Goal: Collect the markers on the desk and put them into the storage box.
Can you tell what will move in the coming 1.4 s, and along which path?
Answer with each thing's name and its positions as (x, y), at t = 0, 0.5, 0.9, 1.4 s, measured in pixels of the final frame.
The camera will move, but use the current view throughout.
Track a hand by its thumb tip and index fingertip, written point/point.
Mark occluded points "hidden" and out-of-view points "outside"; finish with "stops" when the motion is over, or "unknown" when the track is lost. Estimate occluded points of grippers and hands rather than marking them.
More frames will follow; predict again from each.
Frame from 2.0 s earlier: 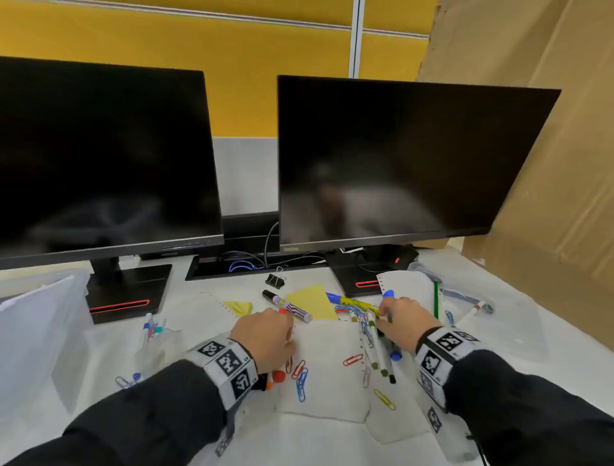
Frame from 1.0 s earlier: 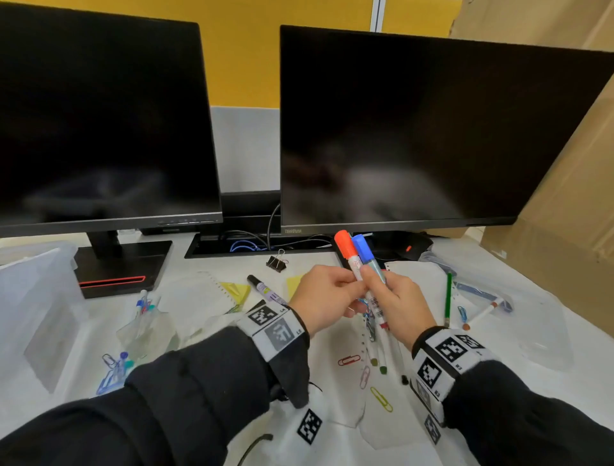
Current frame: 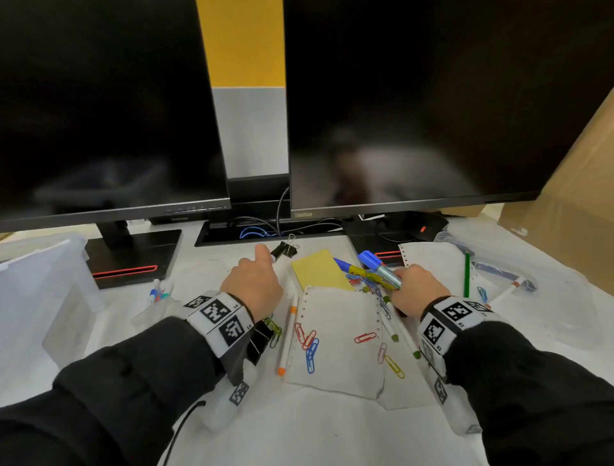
blue-capped whiteboard marker: (382, 271) (395, 256) (429, 256) (359, 272)
red-capped whiteboard marker: (389, 251) (384, 251) (413, 250) (346, 275)
black-capped marker: (274, 256) (282, 271) (311, 254) (273, 268)
yellow marker with blue cap: (361, 273) (368, 269) (355, 251) (299, 292)
left hand: (267, 277)/(267, 258) (286, 283)/(283, 290) (343, 238)/(342, 266) (317, 250)/(321, 273)
right hand: (391, 288)/(389, 282) (398, 272)/(405, 281) (400, 253)/(395, 268) (321, 265)/(315, 279)

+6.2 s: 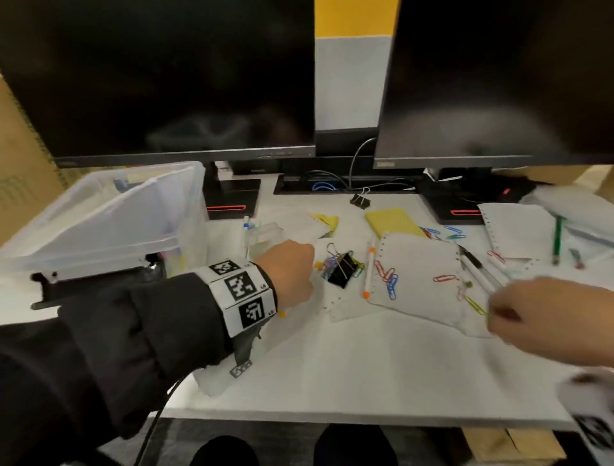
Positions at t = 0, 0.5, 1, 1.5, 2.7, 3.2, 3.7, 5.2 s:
white pen with yellow-orange band: hidden (351, 199) (384, 246) (397, 217) (442, 220) (433, 217) (430, 208) (433, 215)
white pen with orange band: (369, 272) (369, 272) (365, 272) (388, 231) (426, 232) (417, 230) (413, 221) (413, 230)
white pen with green band: (477, 276) (482, 270) (487, 264) (468, 241) (452, 277) (435, 216) (410, 213) hidden
black-capped ballpoint pen: (483, 270) (483, 270) (485, 266) (471, 281) (471, 267) (448, 210) (439, 195) hidden
green pencil: (557, 239) (557, 239) (557, 239) (557, 239) (557, 239) (557, 239) (557, 239) (588, 230)
white pen with brown band: hidden (607, 252) (607, 252) (607, 252) (607, 252) (607, 252) (607, 252) (542, 239)

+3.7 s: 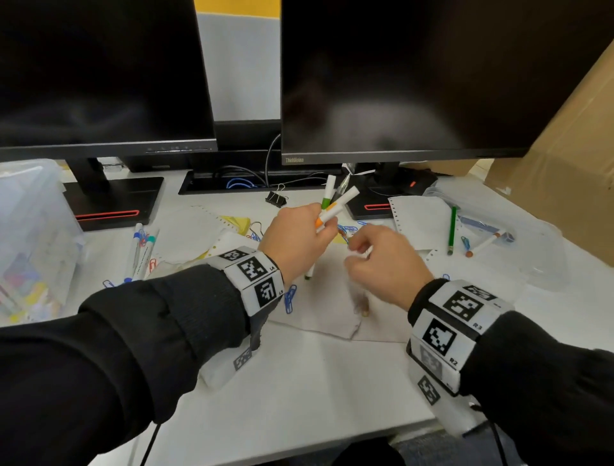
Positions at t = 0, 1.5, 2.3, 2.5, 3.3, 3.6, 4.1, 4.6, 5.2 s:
white pen with yellow-orange band: (332, 208) (335, 216) (332, 196) (331, 196) (225, 189) (229, 214) (254, 232) hidden hidden
white pen with orange band: (322, 220) (323, 230) (322, 212) (320, 213) (218, 196) (224, 226) (272, 255) (253, 210) (296, 194)
white pen with green band: (324, 209) hidden hidden hidden (231, 176) (243, 216) (267, 221) (264, 200) (308, 185)
white pen with olive band: hidden (370, 270) (370, 270) (370, 270) (362, 267) (366, 242) (274, 208) (273, 200) (272, 190)
black-capped ballpoint pen: (339, 194) hidden hidden hidden (243, 183) hidden hidden hidden hidden
green pencil: (452, 230) (474, 219) (328, 175) (339, 202) (237, 183) (244, 213) (253, 216) (252, 205) (297, 178)
white pen with brown band: (485, 242) (438, 231) (345, 185) (337, 217) (229, 218) (235, 239) hidden hidden hidden
left hand: (336, 212)/(321, 230) (334, 224)/(322, 241) (362, 203)/(345, 216) (356, 204)/(339, 225) (259, 181)/(250, 208) (273, 197)/(261, 230) (280, 207)/(288, 224) (258, 175)/(290, 213) (256, 188)/(257, 218)
right hand: (348, 256)/(348, 243) (450, 245)/(460, 248) (348, 205)/(337, 211) (333, 226)/(319, 225) (352, 265)/(349, 254) (372, 245)/(384, 248) (293, 222)/(289, 239) (268, 222)/(269, 235) (276, 207)/(287, 207)

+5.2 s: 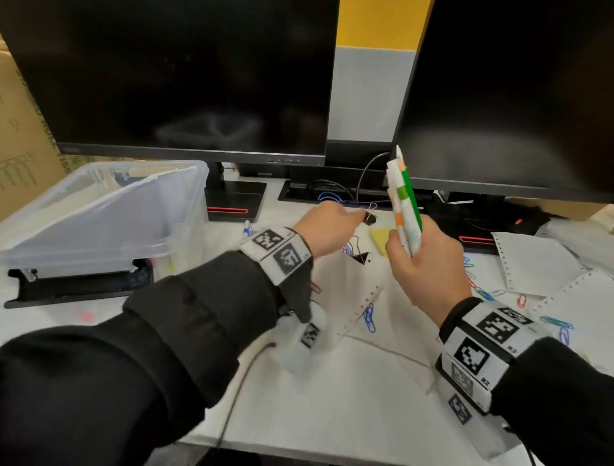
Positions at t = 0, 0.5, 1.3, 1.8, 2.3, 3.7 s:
white pen with yellow-orange band: hidden hidden hidden hidden (413, 211) (391, 205)
white pen with orange band: (400, 216) hidden hidden hidden (406, 228) (385, 221)
white pen with green band: (406, 208) (412, 210) (416, 207) (409, 214) (427, 207) (413, 211)
white pen with olive band: (401, 211) (406, 212) (417, 220) (409, 224) (413, 255) (400, 216)
black-capped ballpoint pen: hidden (411, 193) (399, 202) (391, 208) (417, 189) hidden
green pencil: (413, 202) (422, 205) (423, 203) (421, 204) (420, 204) (399, 191)
blue and teal banded white pens: (248, 230) (248, 230) (269, 242) (266, 222) (388, 232) (378, 210)
white punched paper sheet: (341, 298) (354, 312) (346, 313) (346, 313) hidden hidden
left hand: (370, 206)/(362, 233) (388, 327)/(377, 305) (273, 254)/(259, 241) (263, 247)/(254, 234) (393, 233)/(402, 231) (377, 291)/(385, 262)
right hand: (388, 227)/(397, 228) (399, 235)/(411, 232) (397, 222)/(410, 229) (382, 231)/(401, 246) (365, 206)/(376, 215) (339, 231)/(348, 230)

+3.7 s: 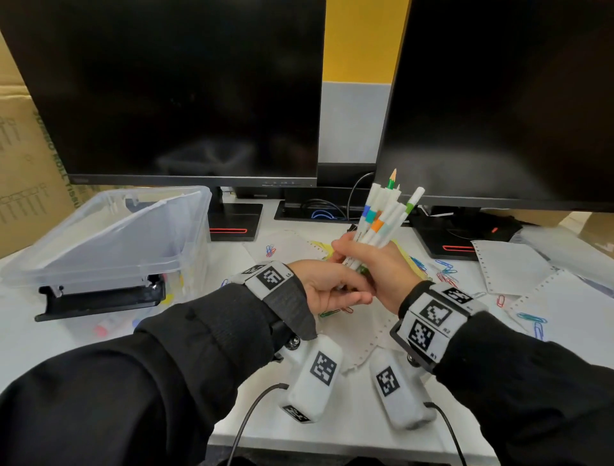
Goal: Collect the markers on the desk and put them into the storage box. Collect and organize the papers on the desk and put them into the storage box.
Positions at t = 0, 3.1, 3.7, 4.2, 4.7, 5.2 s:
white punched paper sheet: (398, 316) (398, 316) (420, 285) (415, 244) (410, 247) (396, 233)
white punched paper sheet: hidden hidden (360, 308) (369, 254) (374, 248) (371, 243)
white punched paper sheet: (564, 309) (564, 309) (564, 309) (564, 309) (564, 309) (572, 299)

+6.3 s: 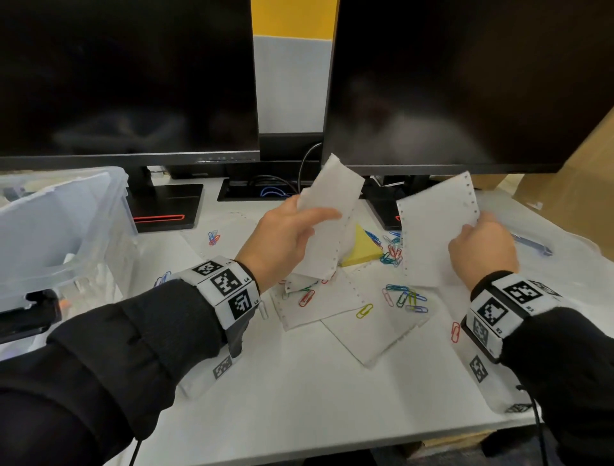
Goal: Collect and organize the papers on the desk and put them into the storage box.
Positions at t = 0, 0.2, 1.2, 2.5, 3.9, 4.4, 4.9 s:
white punched paper sheet: (328, 216) (327, 203) (299, 191) (313, 193) (335, 187) (334, 195) (321, 188)
white punched paper sheet: (319, 229) (317, 217) (302, 222) (313, 219) (325, 202) (325, 205) (323, 209)
white punched paper sheet: (436, 231) (400, 205) (330, 207) (348, 225) (362, 231) (365, 232) (360, 223)
small white punched paper sheet: hidden hidden (436, 228) (408, 218) (421, 222) (422, 216) (418, 236)
left hand: (313, 225)/(339, 200) (307, 213)/(317, 194) (308, 199)/(298, 207) (323, 220)/(306, 216) (346, 238)/(325, 188) (328, 225)/(324, 203) (316, 215)/(307, 218)
right hand: (468, 230)/(470, 226) (437, 205)/(440, 183) (447, 234)/(484, 223) (408, 256)/(422, 215) (409, 249)/(429, 246) (408, 269)/(422, 241) (402, 276)/(418, 250)

